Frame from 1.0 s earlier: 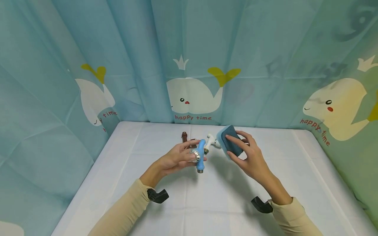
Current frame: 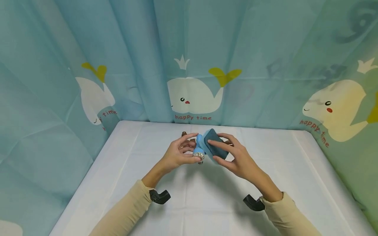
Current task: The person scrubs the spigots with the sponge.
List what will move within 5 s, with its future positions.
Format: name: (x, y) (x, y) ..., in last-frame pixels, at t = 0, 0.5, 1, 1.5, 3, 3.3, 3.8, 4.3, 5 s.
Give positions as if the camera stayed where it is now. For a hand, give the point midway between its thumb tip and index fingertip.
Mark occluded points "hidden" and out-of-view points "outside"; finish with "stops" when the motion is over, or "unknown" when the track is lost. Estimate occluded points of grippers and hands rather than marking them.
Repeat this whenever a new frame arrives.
blue spigot: (200, 148) (197, 153) (199, 150) (200, 148) (196, 135) (196, 135) (195, 139) stops
blue scrub sponge: (215, 146) (210, 148) (213, 146) (215, 145) (216, 141) (215, 142) (222, 140) (224, 141) (220, 136)
left hand: (199, 146) (200, 148) (200, 148) (201, 147) (193, 130) (192, 130) (188, 129) (197, 140) (192, 137)
right hand: (210, 154) (210, 154) (210, 156) (212, 153) (208, 144) (208, 145) (218, 142) (220, 142) (216, 141)

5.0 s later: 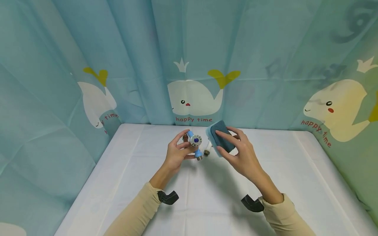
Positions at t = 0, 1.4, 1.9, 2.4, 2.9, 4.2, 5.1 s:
blue spigot: (196, 144) (200, 147) (204, 148) (211, 153) (235, 141) (252, 145) (252, 145)
blue scrub sponge: (220, 138) (215, 136) (219, 139) (217, 140) (271, 140) (277, 156) (221, 149)
left hand: (193, 138) (199, 140) (198, 142) (204, 142) (225, 137) (220, 142) (207, 142)
right hand: (216, 143) (212, 143) (216, 142) (220, 145) (269, 137) (275, 152) (216, 152)

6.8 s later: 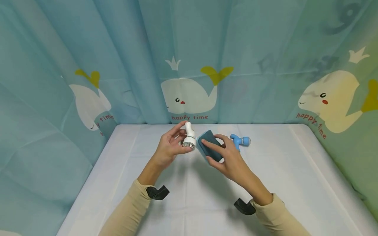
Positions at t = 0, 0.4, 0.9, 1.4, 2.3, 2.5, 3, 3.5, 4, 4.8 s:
white spigot: (189, 136) (188, 134) (189, 135) (195, 141) (190, 127) (191, 128) (190, 129) (188, 129) (188, 130) (193, 136)
blue scrub sponge: (210, 146) (211, 144) (213, 143) (210, 137) (210, 137) (211, 134) (210, 135) (207, 136) (210, 136) (207, 138)
left hand: (190, 135) (186, 130) (187, 131) (194, 140) (185, 122) (183, 123) (180, 123) (182, 125) (181, 124) (192, 133)
right hand: (205, 149) (205, 148) (206, 149) (209, 140) (215, 132) (214, 132) (210, 136) (208, 138) (209, 138) (206, 136)

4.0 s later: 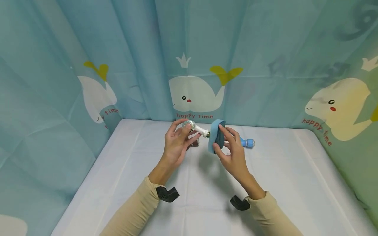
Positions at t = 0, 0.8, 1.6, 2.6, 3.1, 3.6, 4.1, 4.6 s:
white spigot: (196, 128) (200, 135) (202, 146) (205, 157) (201, 143) (199, 136) (198, 144) (193, 148)
blue scrub sponge: (217, 136) (214, 138) (215, 134) (220, 146) (219, 137) (213, 142) (224, 143) (227, 146)
left hand: (188, 123) (199, 131) (202, 140) (203, 159) (201, 143) (197, 131) (198, 138) (195, 146)
right hand: (216, 138) (213, 136) (211, 140) (222, 141) (219, 139) (213, 144) (223, 143) (226, 147)

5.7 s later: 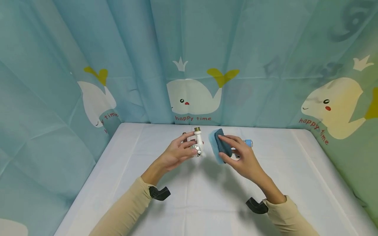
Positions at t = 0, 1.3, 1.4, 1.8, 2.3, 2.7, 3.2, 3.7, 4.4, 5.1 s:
white spigot: (198, 143) (195, 132) (195, 132) (194, 131) (199, 135) (198, 133) (197, 137) stops
blue scrub sponge: (220, 145) (214, 141) (215, 141) (215, 140) (217, 142) (215, 142) (214, 138) (210, 140) (212, 145) (209, 145)
left hand: (196, 141) (191, 131) (191, 130) (190, 127) (192, 131) (191, 131) (193, 134) stops
right hand: (220, 147) (210, 141) (209, 141) (210, 139) (218, 139) (221, 136) (211, 141) (210, 144) (207, 147) (206, 146)

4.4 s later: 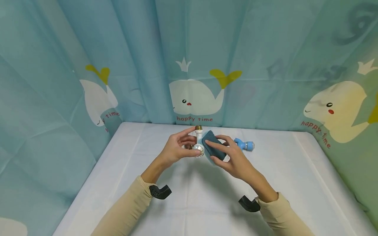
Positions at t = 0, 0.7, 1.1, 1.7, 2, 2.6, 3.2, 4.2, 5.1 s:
white spigot: (199, 142) (197, 139) (200, 143) (200, 151) (201, 155) (202, 155) (200, 144) (195, 142) (193, 140)
blue scrub sponge: (214, 147) (211, 146) (215, 133) (215, 134) (218, 139) (220, 141) (213, 144) (219, 149) (208, 140)
left hand: (198, 138) (196, 136) (198, 138) (202, 149) (202, 154) (203, 157) (200, 142) (198, 146) (194, 140)
right hand: (209, 149) (208, 148) (209, 141) (213, 139) (217, 139) (219, 141) (213, 146) (218, 150) (206, 147)

